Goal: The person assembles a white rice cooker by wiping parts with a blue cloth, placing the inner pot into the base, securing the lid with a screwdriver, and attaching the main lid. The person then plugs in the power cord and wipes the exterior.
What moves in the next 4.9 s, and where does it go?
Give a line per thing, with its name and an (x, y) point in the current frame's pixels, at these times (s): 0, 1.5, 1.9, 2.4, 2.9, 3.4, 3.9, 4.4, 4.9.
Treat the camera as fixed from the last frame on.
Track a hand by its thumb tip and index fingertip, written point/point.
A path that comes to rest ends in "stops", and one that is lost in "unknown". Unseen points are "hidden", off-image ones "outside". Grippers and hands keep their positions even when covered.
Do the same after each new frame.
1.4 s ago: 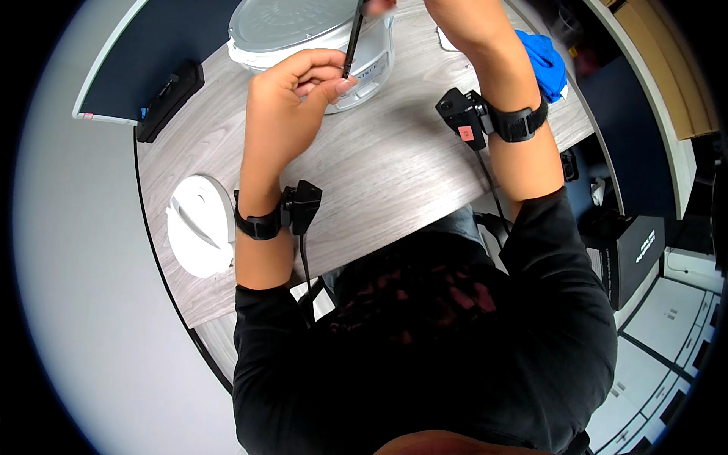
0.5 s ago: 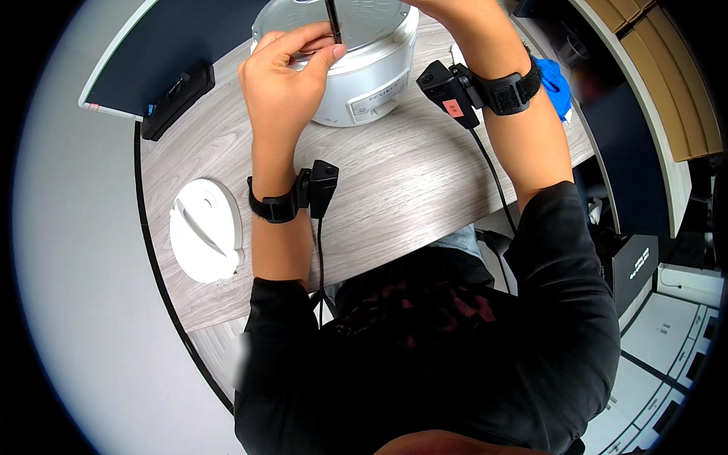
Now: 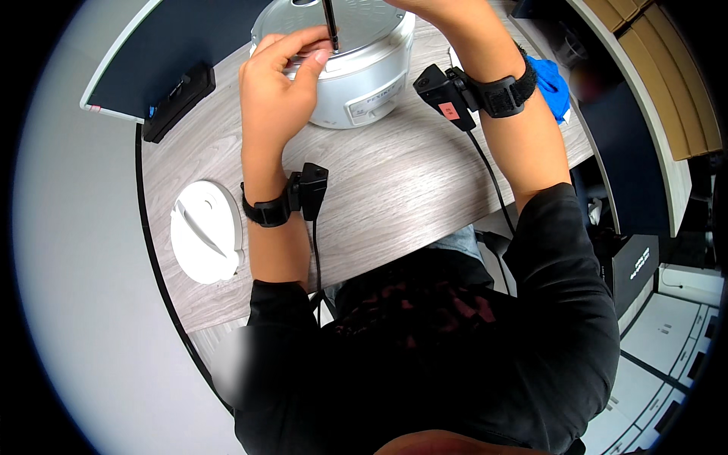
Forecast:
white rice cooker body: (337, 59) (337, 59) (337, 59) (337, 59) (337, 59) (337, 59) (341, 52) (336, 59) (307, 69)
gray-handled screwdriver: (329, 18) (326, 15) (329, 14) (329, 15) (327, 15) (327, 20) outside (428, 15) (390, 43)
left hand: (327, 50)/(327, 28) (336, 35)/(339, 23) (330, 31)/(336, 25) (333, 31)/(337, 23) (331, 32)/(340, 23) (333, 32)/(338, 27) (367, 69)/(355, 37) (310, 87)/(314, 62) (277, 104)/(268, 66)
right hand: outside outside outside outside outside outside outside (408, 7)/(400, 2) (376, 38)/(363, 29)

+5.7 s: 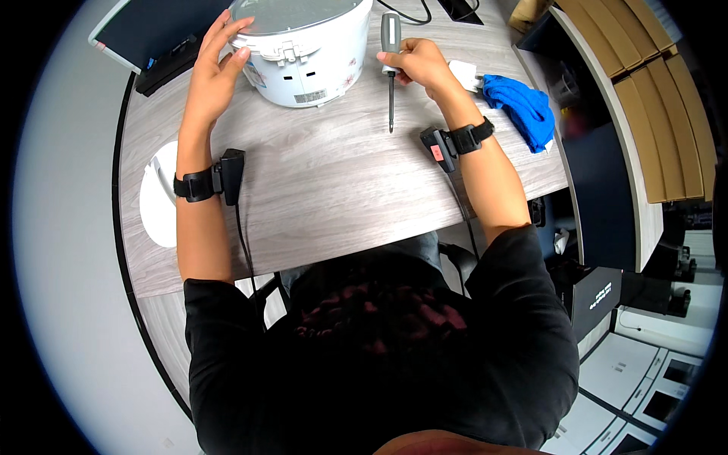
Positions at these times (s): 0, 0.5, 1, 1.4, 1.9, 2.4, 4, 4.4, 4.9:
gray-handled screwdriver: (390, 66) (386, 81) (391, 86) stops
small white plastic condensation cup: (463, 74) (463, 74) (463, 74) (461, 75) (436, 70) (315, 92) (271, 65) (264, 63) (251, 62)
left hand: (249, 49)/(245, 20) (313, 78)/(314, 68) (366, 102)/(369, 95) (394, 143)/(396, 127) (376, 128)/(380, 105) (311, 94)/(309, 79) (270, 89)/(266, 75) (278, 82)/(271, 31) (279, 77)/(271, 34)
right hand: (374, 56)/(388, 63) (373, 77)/(393, 68) (405, 81)/(418, 74) (467, 89)/(463, 80) (441, 70)/(434, 62) (334, 75)/(328, 56) (321, 74)/(332, 56) (318, 74)/(335, 50) (323, 64)/(336, 36)

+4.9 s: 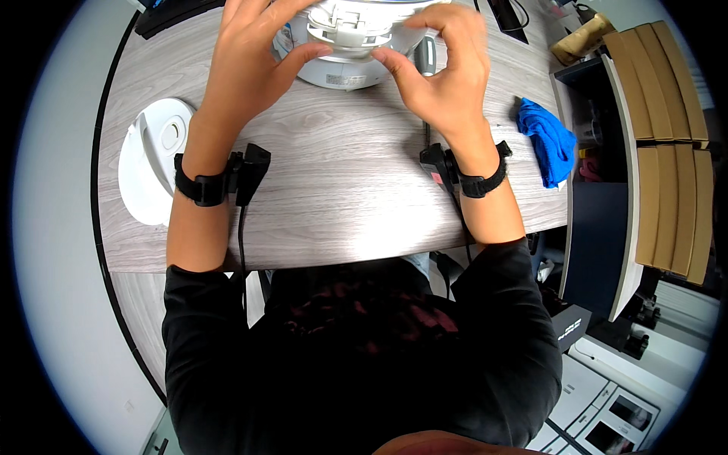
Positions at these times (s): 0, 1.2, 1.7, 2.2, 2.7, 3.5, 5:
white rice cooker body: (350, 20) (346, 26) (346, 27) (346, 28) (349, 30) (349, 31) (331, 9)
left hand: (317, 48)/outside (314, 46)/outside (309, 47)/outside (304, 45)/(308, 13) (320, 44)/outside (325, 38)/outside (298, 44)/outside
right hand: (378, 49)/(410, 22) (354, 46)/outside (356, 48)/outside unknown

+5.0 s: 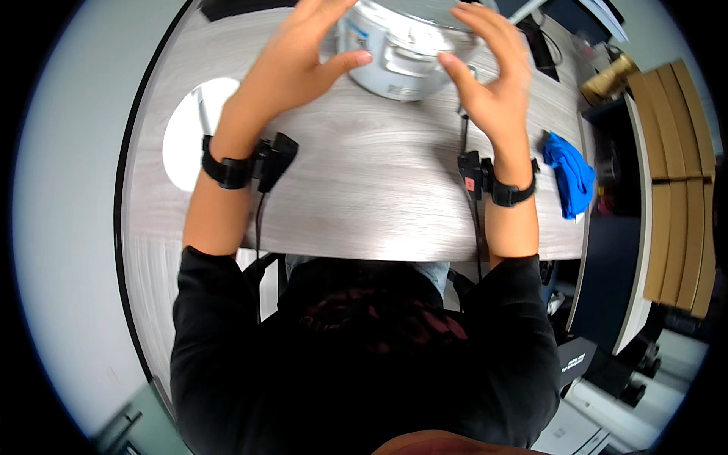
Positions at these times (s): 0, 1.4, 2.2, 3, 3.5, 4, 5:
white lid with handle: (196, 132) (255, 54) (413, 1) (414, 6) (412, 10) (425, 16) (412, 8)
left hand: (367, 53)/outside (209, 137)/(181, 73) (365, 16)/outside unknown
right hand: (440, 54)/(452, 16) (293, 81)/outside (475, 18)/outside (482, 15)/outside (480, 18)/outside (478, 16)/outside (479, 15)/outside

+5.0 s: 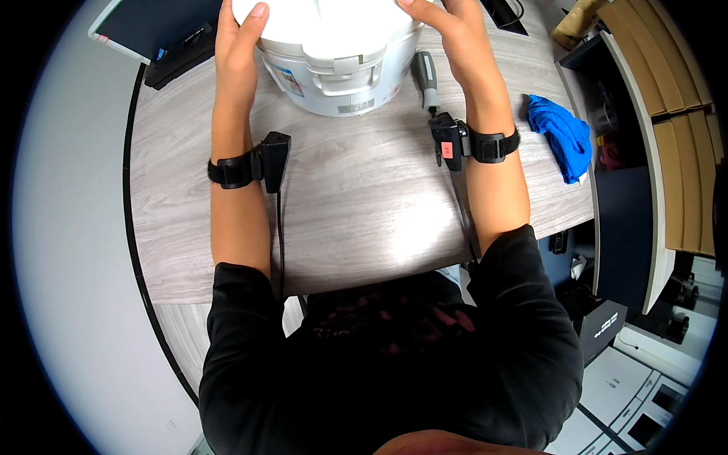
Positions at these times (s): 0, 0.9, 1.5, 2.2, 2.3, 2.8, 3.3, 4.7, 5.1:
white rice cooker body: (338, 61) (338, 61) (338, 61) (338, 61) (338, 61) (338, 61) (338, 61) (338, 74) (357, 101)
white lid with handle: (330, 18) (332, 25) (335, 23) (340, 30) (341, 30) (340, 27) (346, 23) (332, 17) (358, 51)
left hand: (253, 10)/outside (256, 13)/outside (259, 9)/outside (259, 10)/outside (259, 10)/outside outside outside (331, 64)/(323, 21) (376, 108)/(376, 56)
right hand: outside outside outside outside outside outside outside outside (421, 48)/(433, 22)

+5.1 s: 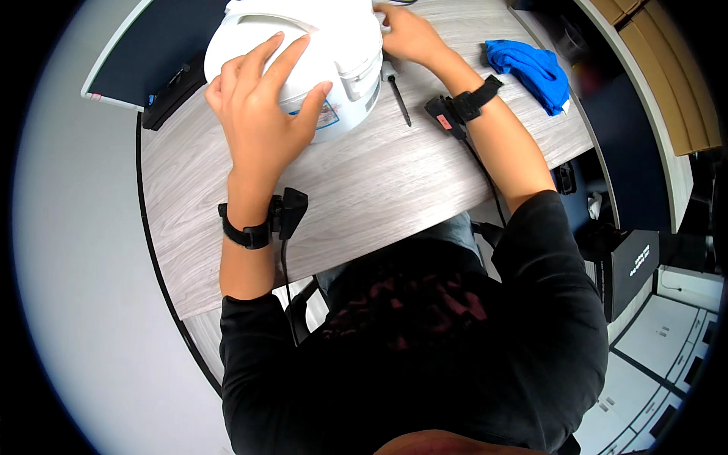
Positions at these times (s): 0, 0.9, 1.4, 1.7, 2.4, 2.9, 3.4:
white rice cooker body: (313, 86) (317, 73) (307, 71) stops
gray-handled screwdriver: (391, 77) (417, 60) (513, 81) (526, 86) (490, 49) (494, 58) (486, 62)
white lid with handle: (290, 43) (300, 27) stops
small metal screw: hidden hidden (474, 76) (462, 74) (436, 82) (410, 91) (415, 101)
left hand: (322, 84)/(306, 42) (354, 57)/(330, 26) (456, 84)/(457, 72) (459, 77)/(457, 69) (405, 97)/(408, 94) (409, 95)/(408, 88) (404, 104)/(411, 90)
right hand: (367, 31)/(373, 6) (405, 45)/(410, 12) (524, 65)/(546, 36) (535, 73)/(555, 47) (503, 36)/(529, 16) (511, 44)/(535, 25) (501, 47)/(524, 19)

